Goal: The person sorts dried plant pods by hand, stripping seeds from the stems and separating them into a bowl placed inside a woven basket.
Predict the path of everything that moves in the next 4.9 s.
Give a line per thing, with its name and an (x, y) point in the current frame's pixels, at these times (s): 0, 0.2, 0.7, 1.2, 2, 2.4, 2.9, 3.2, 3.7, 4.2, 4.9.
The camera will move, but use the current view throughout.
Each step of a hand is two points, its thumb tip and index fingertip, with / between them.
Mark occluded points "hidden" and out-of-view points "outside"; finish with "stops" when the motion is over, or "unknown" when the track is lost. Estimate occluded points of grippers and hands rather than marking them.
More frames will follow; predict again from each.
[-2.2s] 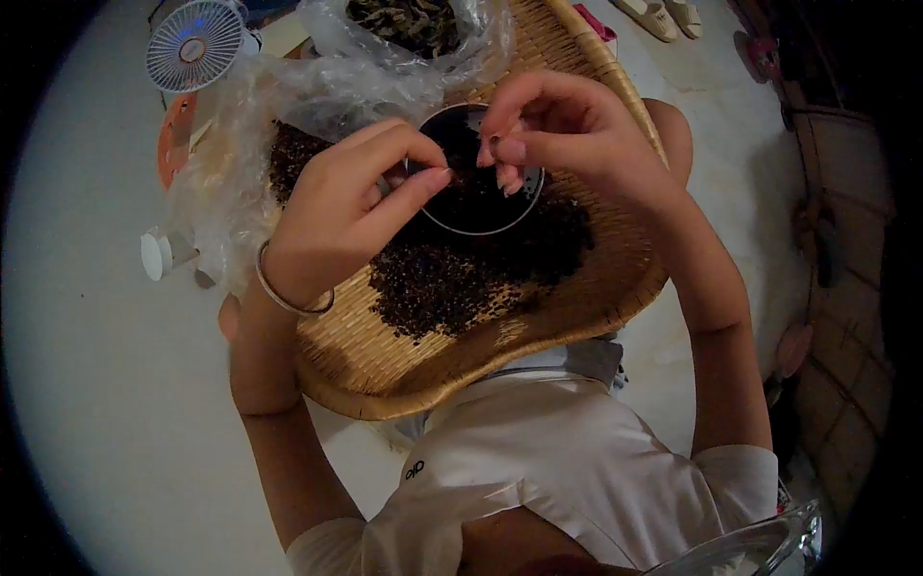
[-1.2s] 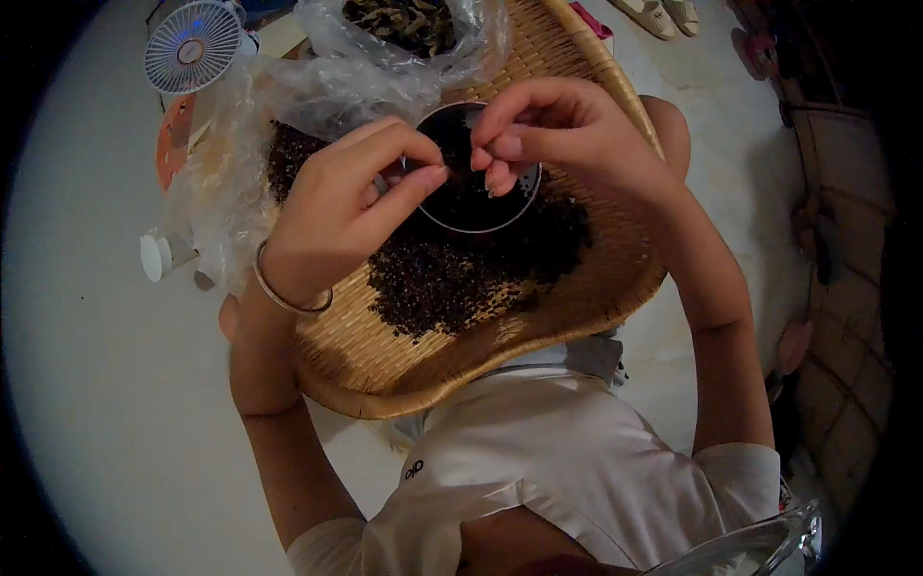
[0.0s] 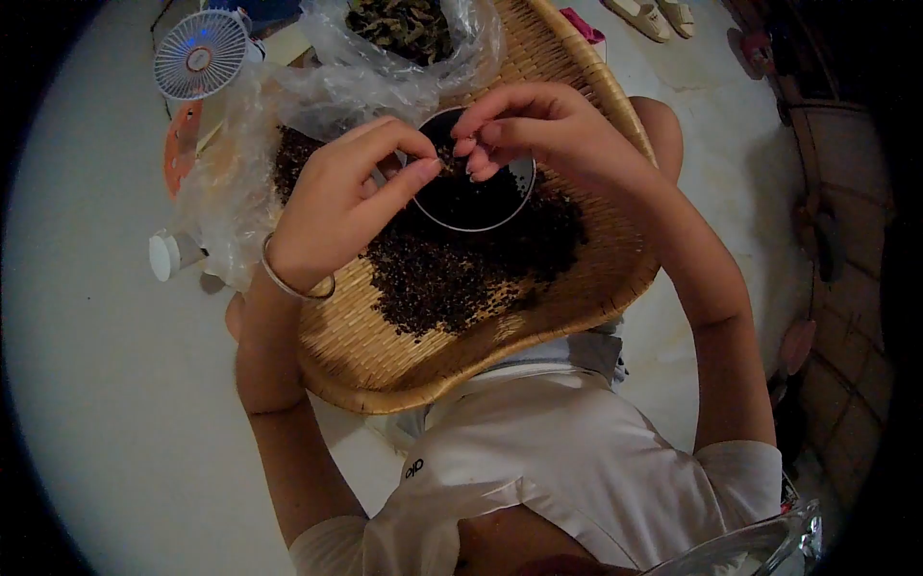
small dried seed sprig: (447, 163) (441, 158) (439, 162) (452, 191) (286, 133) (405, 172) (432, 169) (432, 170) (435, 169) (447, 177) (441, 162)
left hand: (422, 171)/(416, 165) (420, 165)/(418, 156) (401, 174)/(404, 162) (409, 192)/(416, 173) (247, 198)/(226, 191) (366, 215)/(359, 204) (405, 196)/(400, 175) (400, 199)/(398, 187) (401, 194)/(402, 181) (421, 198)/(414, 182) (407, 183)/(402, 171)
right hand: (491, 129)/(461, 133) (492, 118)/(452, 126) (479, 162)/(465, 150) (476, 175)/(472, 163) (321, 173)/(304, 143) (457, 197)/(446, 164) (465, 182)/(466, 155) (464, 189)/(465, 161) (470, 179)/(470, 159) (473, 193)/(475, 163) (469, 183)/(474, 157)

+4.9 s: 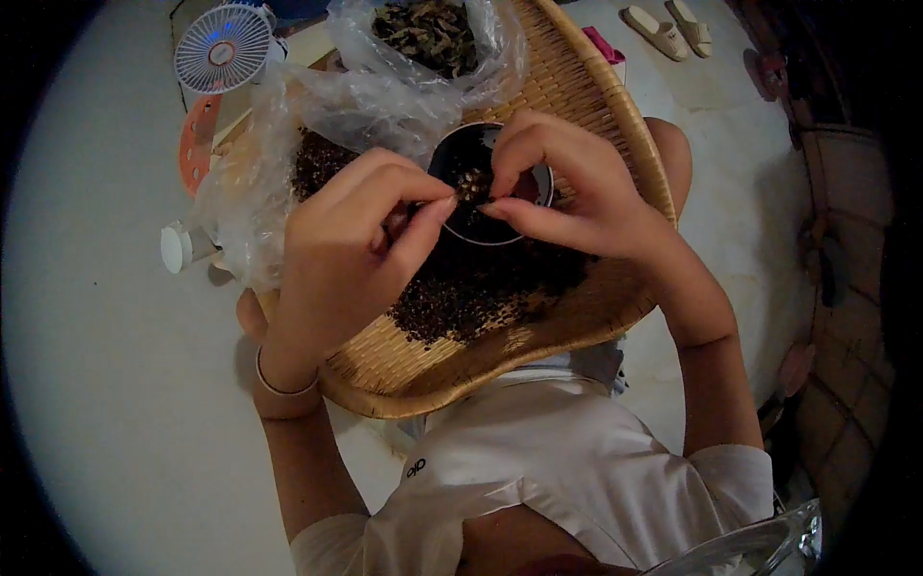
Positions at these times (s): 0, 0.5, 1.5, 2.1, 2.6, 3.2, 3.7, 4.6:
small dried seed sprig: (472, 187) (453, 159) hidden hidden hidden hidden hidden hidden
branched dried seed sprig: hidden hidden hidden hidden hidden (462, 318) (509, 285) (478, 210)
left hand: (437, 205)/(434, 194) (412, 182)/(408, 166) (278, 207)/(271, 192) (376, 265)/(359, 250) (386, 252)/(376, 241) (435, 321)/(436, 309) (480, 279)/(482, 298) (458, 200)/(440, 208)
right hand: (497, 209)/(504, 185) (513, 199)/(525, 183) (537, 316)/(538, 301) (533, 357)/(531, 341) (531, 360)/(533, 338) (522, 335)/(492, 298) (540, 287)/(503, 255) (492, 200)/(499, 172)

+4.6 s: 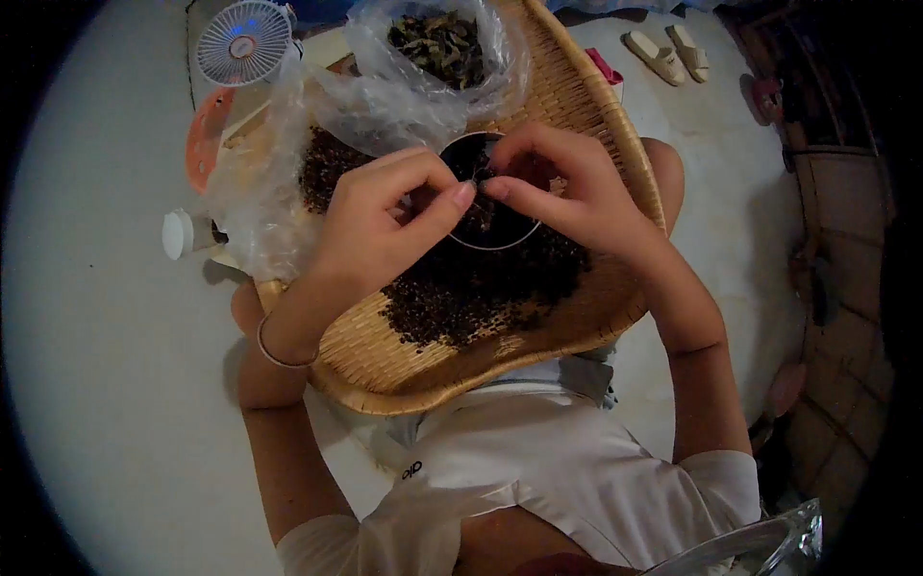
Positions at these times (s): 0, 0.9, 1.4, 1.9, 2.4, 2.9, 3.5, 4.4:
right hand: (495, 194)/(502, 170) (503, 183)/(493, 166) (504, 180)/(495, 167) (506, 189)/(497, 167) (503, 185)/(492, 169) (497, 188)/(490, 180) stops

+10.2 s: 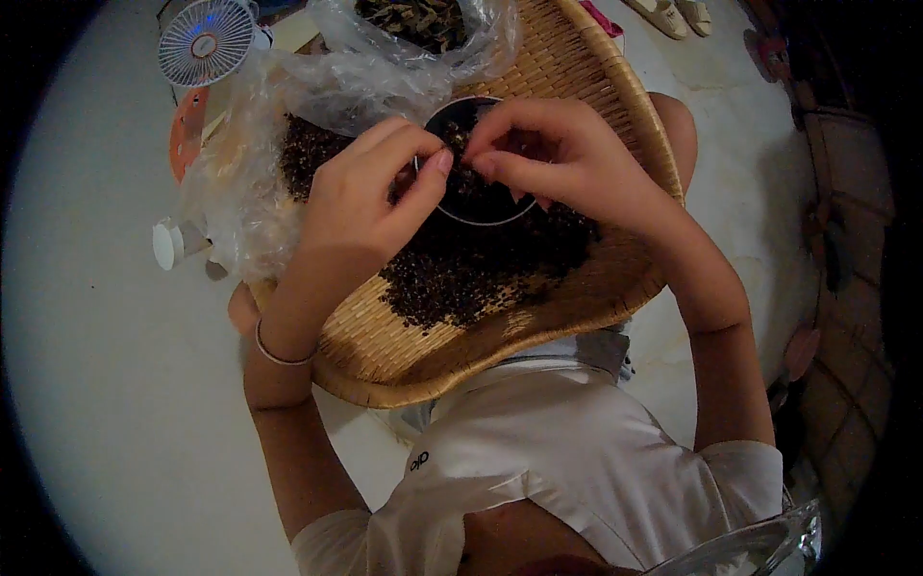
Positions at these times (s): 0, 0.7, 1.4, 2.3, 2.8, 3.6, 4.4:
left hand: (441, 161)/(433, 157) (440, 159)/(430, 151) (436, 160)/(430, 149) (432, 146)/(429, 142) (436, 152)/(434, 144) (429, 144)/(423, 140) (429, 144)/(420, 139)
right hand: (485, 167)/(476, 159) (482, 173)/(481, 160) (493, 157)/(482, 152) (488, 162)/(477, 174) (485, 158)/(477, 174) (491, 170)/(487, 183) (484, 168)/(479, 174)

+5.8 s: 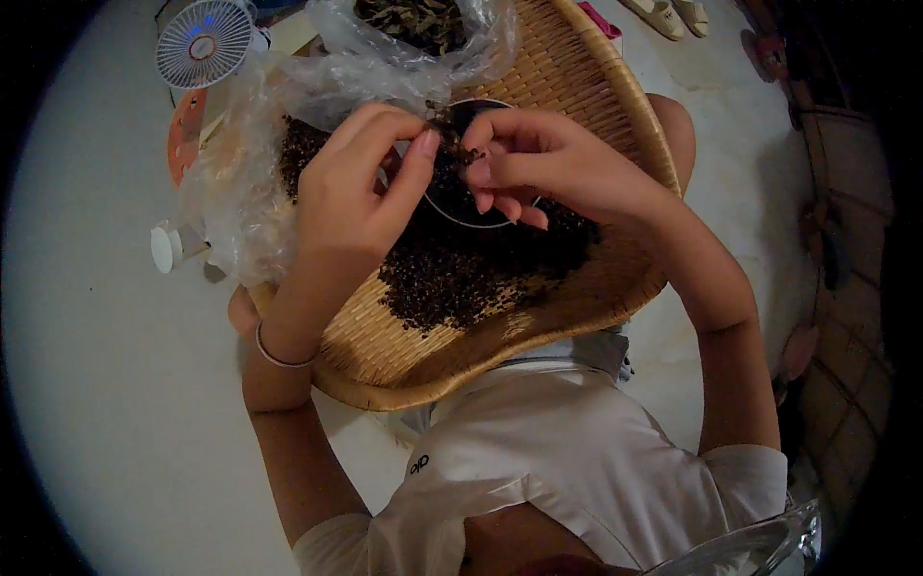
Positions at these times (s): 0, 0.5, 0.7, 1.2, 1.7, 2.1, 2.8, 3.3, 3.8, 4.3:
branched dried seed sprig: (451, 141) (454, 143) (453, 143) (444, 128) (439, 124) (441, 127) (452, 137) stops
right hand: (476, 173)/(474, 178) (475, 178)/(469, 177) (473, 177)/(467, 175) (473, 180)/(470, 176) (478, 182)/(464, 168) (480, 157)/(469, 165) (482, 161)/(472, 163) (485, 148)/(470, 153) stops

